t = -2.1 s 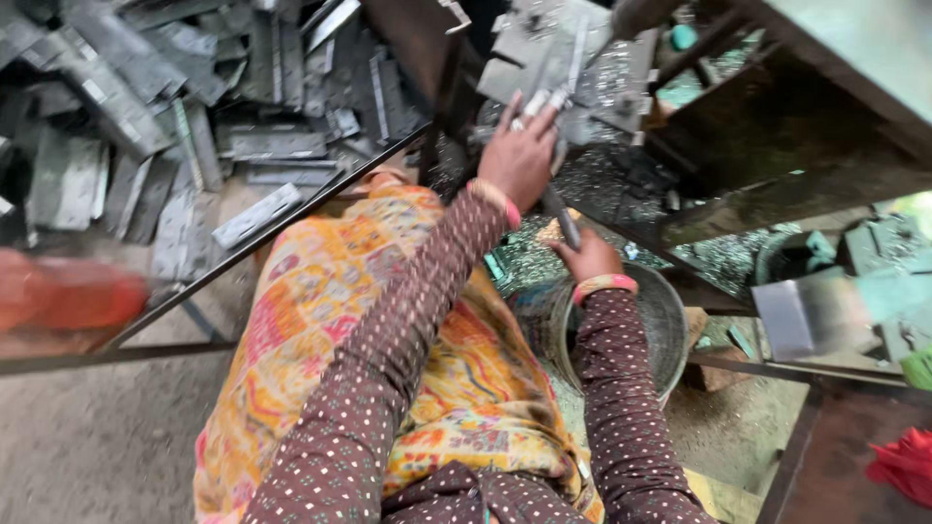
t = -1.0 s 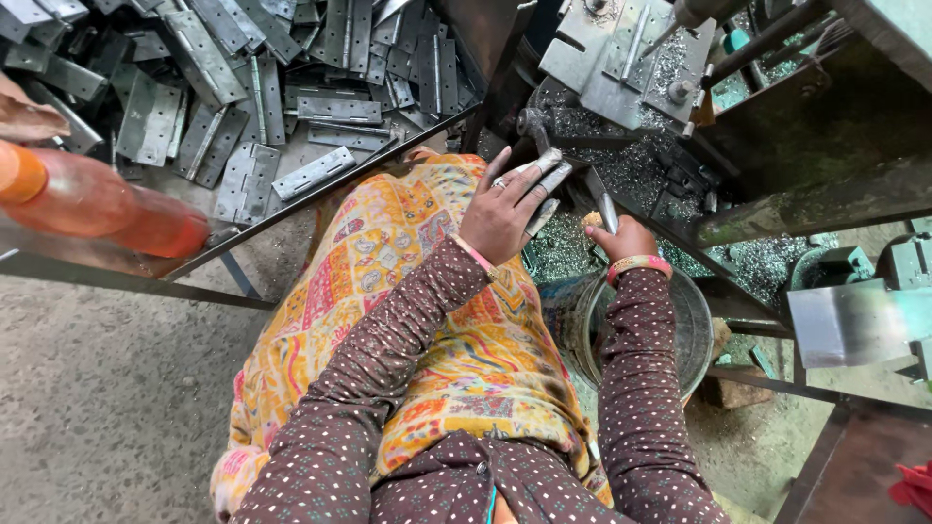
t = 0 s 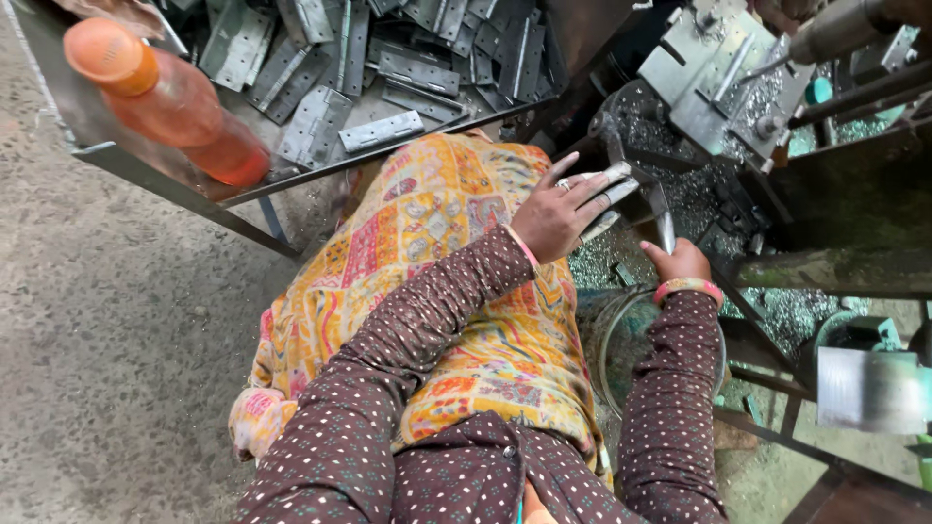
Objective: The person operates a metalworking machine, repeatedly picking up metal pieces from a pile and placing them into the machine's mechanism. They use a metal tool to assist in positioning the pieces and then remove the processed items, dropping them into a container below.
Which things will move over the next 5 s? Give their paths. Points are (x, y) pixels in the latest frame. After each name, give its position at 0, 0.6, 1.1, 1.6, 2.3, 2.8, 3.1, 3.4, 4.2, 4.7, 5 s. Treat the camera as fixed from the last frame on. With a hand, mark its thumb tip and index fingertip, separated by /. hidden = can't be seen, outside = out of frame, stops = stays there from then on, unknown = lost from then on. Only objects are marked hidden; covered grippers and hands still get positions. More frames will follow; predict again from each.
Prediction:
left hand: (592, 221)/(613, 195) (605, 221)/(619, 188) (602, 217)/(607, 188) (598, 217)/(605, 190) (618, 209)/(626, 176) (617, 199)/(621, 157) (607, 193)/(610, 157) (604, 188)/(604, 156) (594, 184)/(600, 147) (592, 181)/(594, 147) (589, 172)/(590, 143)

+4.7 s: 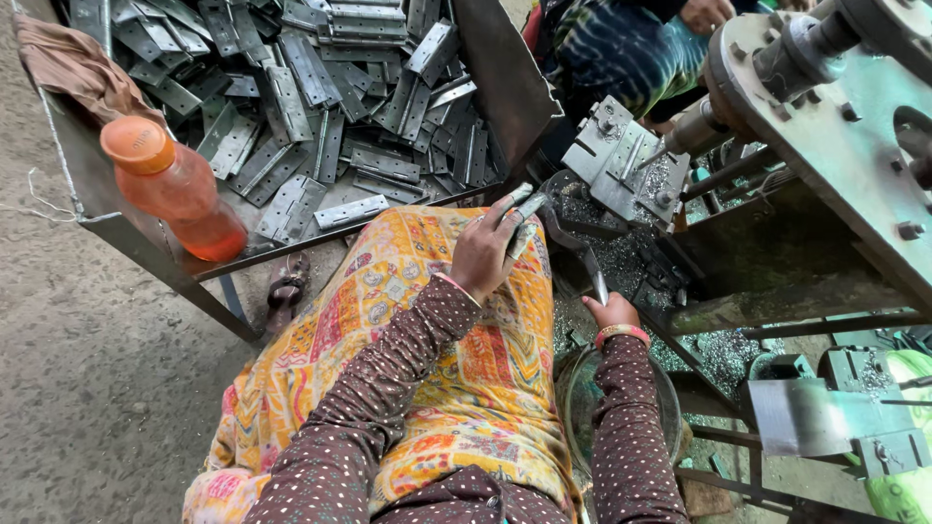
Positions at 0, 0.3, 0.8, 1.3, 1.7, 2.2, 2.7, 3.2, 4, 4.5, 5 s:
left hand: (523, 237)/(521, 209) (520, 230)/(518, 206) (520, 224)/(518, 199) (515, 228)/(514, 201) (515, 227)/(517, 200) (511, 225)/(510, 196) (492, 221)/(489, 196) (495, 235)/(494, 210) (491, 237)/(491, 209) stops

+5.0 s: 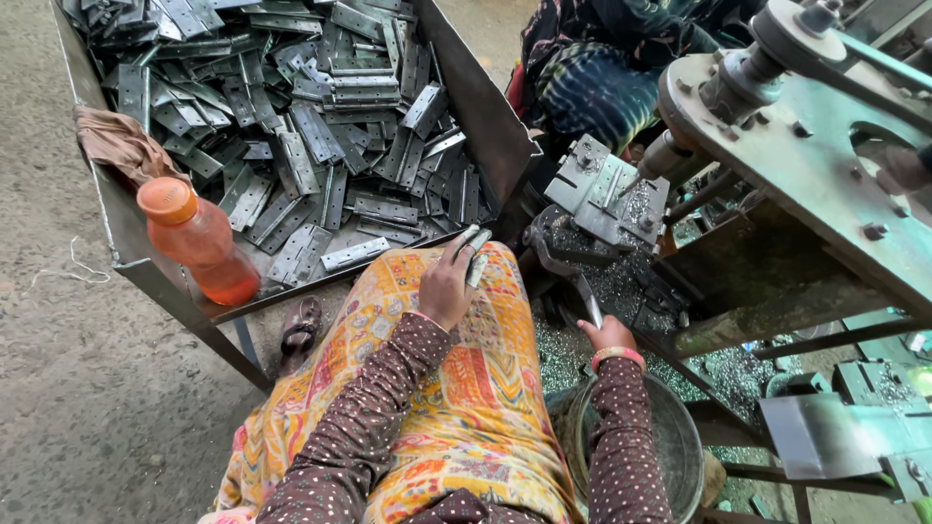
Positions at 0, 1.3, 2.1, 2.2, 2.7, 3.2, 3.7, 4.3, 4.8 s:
bent metal lever handle: (578, 281) (575, 297) (571, 295) (571, 294) (575, 299) (566, 298) (562, 298) (565, 299) (558, 293)
steel hinge: (465, 195) (465, 195) (465, 195) (465, 195) (455, 194) (465, 182) (503, 196) (583, 247) (503, 145)
left hand: (477, 266)/(474, 242) (466, 267)/(462, 245) (461, 205)/(455, 180) (456, 205)/(446, 184) (447, 227)/(433, 201) (439, 203)/(428, 185) (458, 218)/(456, 208) (542, 267)/(547, 255) (467, 186)/(463, 174)
right hand: (581, 322)/(600, 331) (572, 337)/(593, 350) (571, 338)/(591, 349) (570, 335)/(592, 345) (573, 338)/(592, 345) (564, 338)/(586, 349) (554, 332)/(573, 342) stops

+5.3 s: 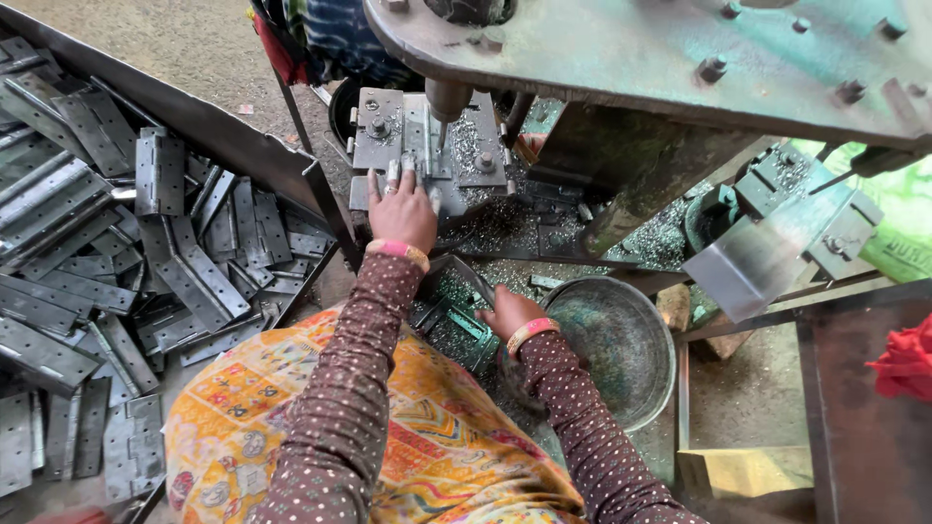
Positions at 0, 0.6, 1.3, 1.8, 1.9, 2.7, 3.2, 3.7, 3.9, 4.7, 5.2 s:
bent metal lever handle: (457, 265) (465, 274) (455, 262) (463, 265) (467, 269) (459, 261) (461, 263) (486, 276) (481, 263) (468, 277) (471, 282)
steel hinge: (425, 138) (431, 122) (424, 128) (456, 212) (446, 205) (431, 184) (432, 175) (431, 161) (429, 171) (435, 156) (433, 153)
left hand: (432, 188)/(415, 181) (424, 168)/(422, 178) (427, 175)/(418, 191) (450, 231)/(444, 223) (447, 219)/(440, 215) (436, 218)/(425, 206) (428, 206)/(422, 201) (431, 202)/(416, 187) (436, 202)/(415, 182) (444, 180)/(427, 174) (438, 192)/(424, 179)
right hand: (478, 313)/(500, 302) (487, 322)/(501, 319) (477, 305)/(499, 306) (479, 286)/(501, 283) (477, 288)/(497, 279) (474, 305)/(501, 295) (486, 310)/(507, 304) (488, 311)/(511, 303) (495, 299)/(518, 287) (488, 319)/(505, 315) (486, 328)/(499, 323)

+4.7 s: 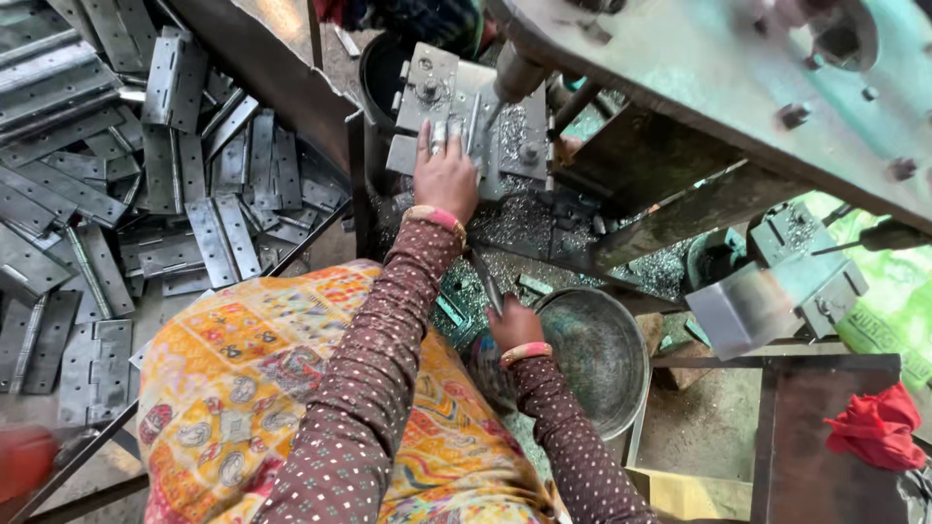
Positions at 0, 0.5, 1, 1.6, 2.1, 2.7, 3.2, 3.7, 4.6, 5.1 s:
bent metal lever handle: (476, 261) (480, 266) (486, 255) (487, 268) (487, 243) (483, 247) (484, 247) (480, 252) (476, 271) (485, 256)
steel hinge: (472, 131) (474, 128) (481, 118) (488, 123) (482, 114) (479, 116) (472, 116) (472, 115) (472, 104) (470, 96)
left hand: (477, 158)/(459, 148) (472, 169)/(458, 154) (479, 162)/(469, 156) (482, 176)/(468, 167) (468, 162)/(460, 168) (467, 170)/(452, 179) (475, 162)/(460, 159) (474, 163)/(459, 161) (469, 146)/(457, 154) (464, 141)/(459, 152)
right hand: (489, 305)/(507, 304) (487, 313)/(500, 311) (497, 303)/(513, 298) (495, 313)/(511, 309) (503, 294)/(517, 289) (498, 294)/(515, 285) (497, 295)/(518, 288) (491, 298)/(513, 294) (488, 318)/(504, 312) (489, 303)/(512, 296)

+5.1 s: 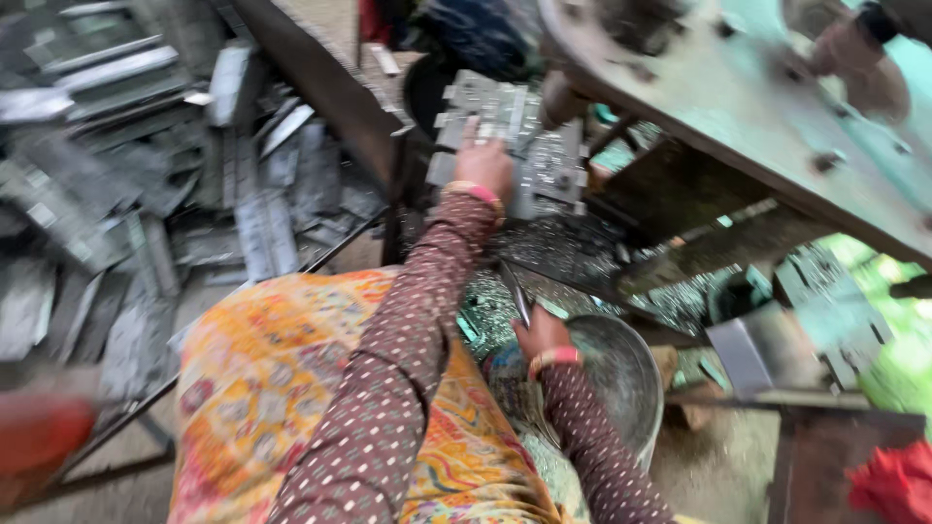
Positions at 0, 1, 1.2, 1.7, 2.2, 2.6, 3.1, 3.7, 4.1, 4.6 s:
steel hinge: (266, 236) (279, 220) (283, 222) (426, 161) (505, 194) (505, 177) (502, 172) (506, 149) stops
left hand: (501, 163)/(493, 173) (278, 231)/(269, 231) (302, 252)/(256, 231) (433, 201)/(395, 148) (515, 220)/(492, 193) (497, 207)/(484, 189) (498, 207)/(482, 190) (500, 190)/(483, 180) (490, 193)/(481, 180) (492, 194)/(485, 181)
right hand: (509, 321)/(532, 317) (522, 304)/(540, 303) (517, 304)/(539, 306) (508, 305)/(532, 306) (508, 307)/(533, 304) (501, 337)/(516, 337) (499, 332)/(514, 330) (505, 329)/(520, 326) (508, 314)/(531, 306) (508, 315)/(527, 310)

